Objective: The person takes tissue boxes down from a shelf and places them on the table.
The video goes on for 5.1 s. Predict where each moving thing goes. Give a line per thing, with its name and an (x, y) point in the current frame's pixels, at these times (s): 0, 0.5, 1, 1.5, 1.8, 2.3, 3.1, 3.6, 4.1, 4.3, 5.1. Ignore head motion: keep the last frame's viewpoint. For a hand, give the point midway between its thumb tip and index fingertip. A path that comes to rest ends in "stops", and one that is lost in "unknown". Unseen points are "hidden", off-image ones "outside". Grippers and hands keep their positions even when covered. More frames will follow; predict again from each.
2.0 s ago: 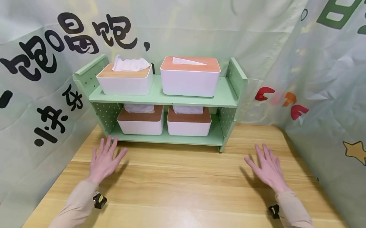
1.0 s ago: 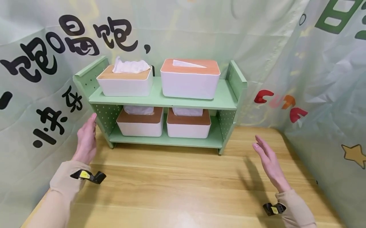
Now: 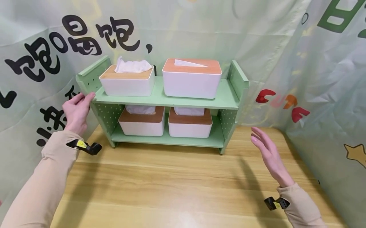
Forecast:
right hand: (256, 132) (251, 126) (249, 123) (244, 117) (239, 111) (232, 99) (223, 83) (217, 79) (213, 74) (213, 72) (210, 67)

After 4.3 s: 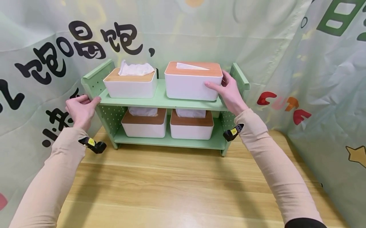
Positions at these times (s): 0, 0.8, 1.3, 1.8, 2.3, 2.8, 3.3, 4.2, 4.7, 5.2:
right hand: (214, 74) (211, 70) (213, 69) (214, 69) (212, 70) (210, 70) (210, 69) (218, 64) (219, 65) (223, 65)

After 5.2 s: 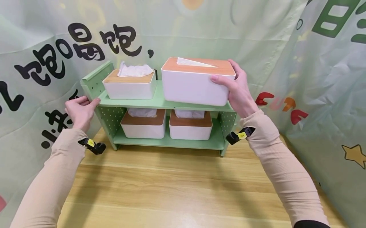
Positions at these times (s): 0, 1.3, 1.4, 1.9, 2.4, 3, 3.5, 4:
white tissue box with wooden lid: (197, 81) (213, 93) (216, 95) (226, 104) (236, 114) (240, 122) (243, 130) (246, 139)
right hand: (220, 66) (239, 79) (241, 81) (252, 92) (261, 102) (266, 111) (267, 122) (270, 133)

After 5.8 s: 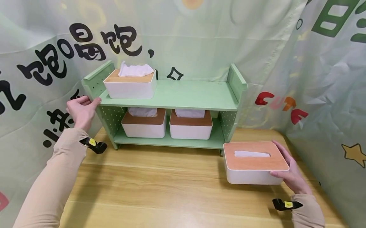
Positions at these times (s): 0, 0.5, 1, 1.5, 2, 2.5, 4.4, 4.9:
white tissue box with wooden lid: (255, 162) (256, 165) (258, 167) (259, 169) (260, 170) (259, 170) hidden hidden
right hand: (275, 157) (275, 159) (276, 162) (280, 167) (281, 168) (280, 161) unknown

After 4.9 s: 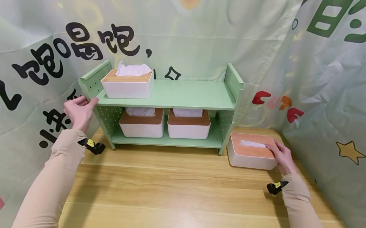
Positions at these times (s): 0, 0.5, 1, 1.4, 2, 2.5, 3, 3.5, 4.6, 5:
white tissue box with wooden lid: hidden (252, 147) (251, 144) (250, 143) stops

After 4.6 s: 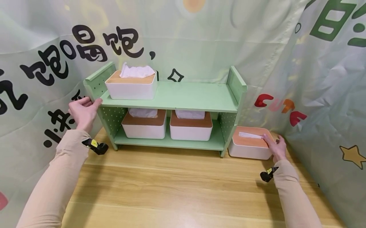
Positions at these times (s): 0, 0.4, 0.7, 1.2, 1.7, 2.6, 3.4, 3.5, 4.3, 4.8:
right hand: (278, 135) (283, 134) (286, 133) (291, 130) (288, 123) (280, 113) (259, 106) (255, 106) (229, 106) (207, 100)

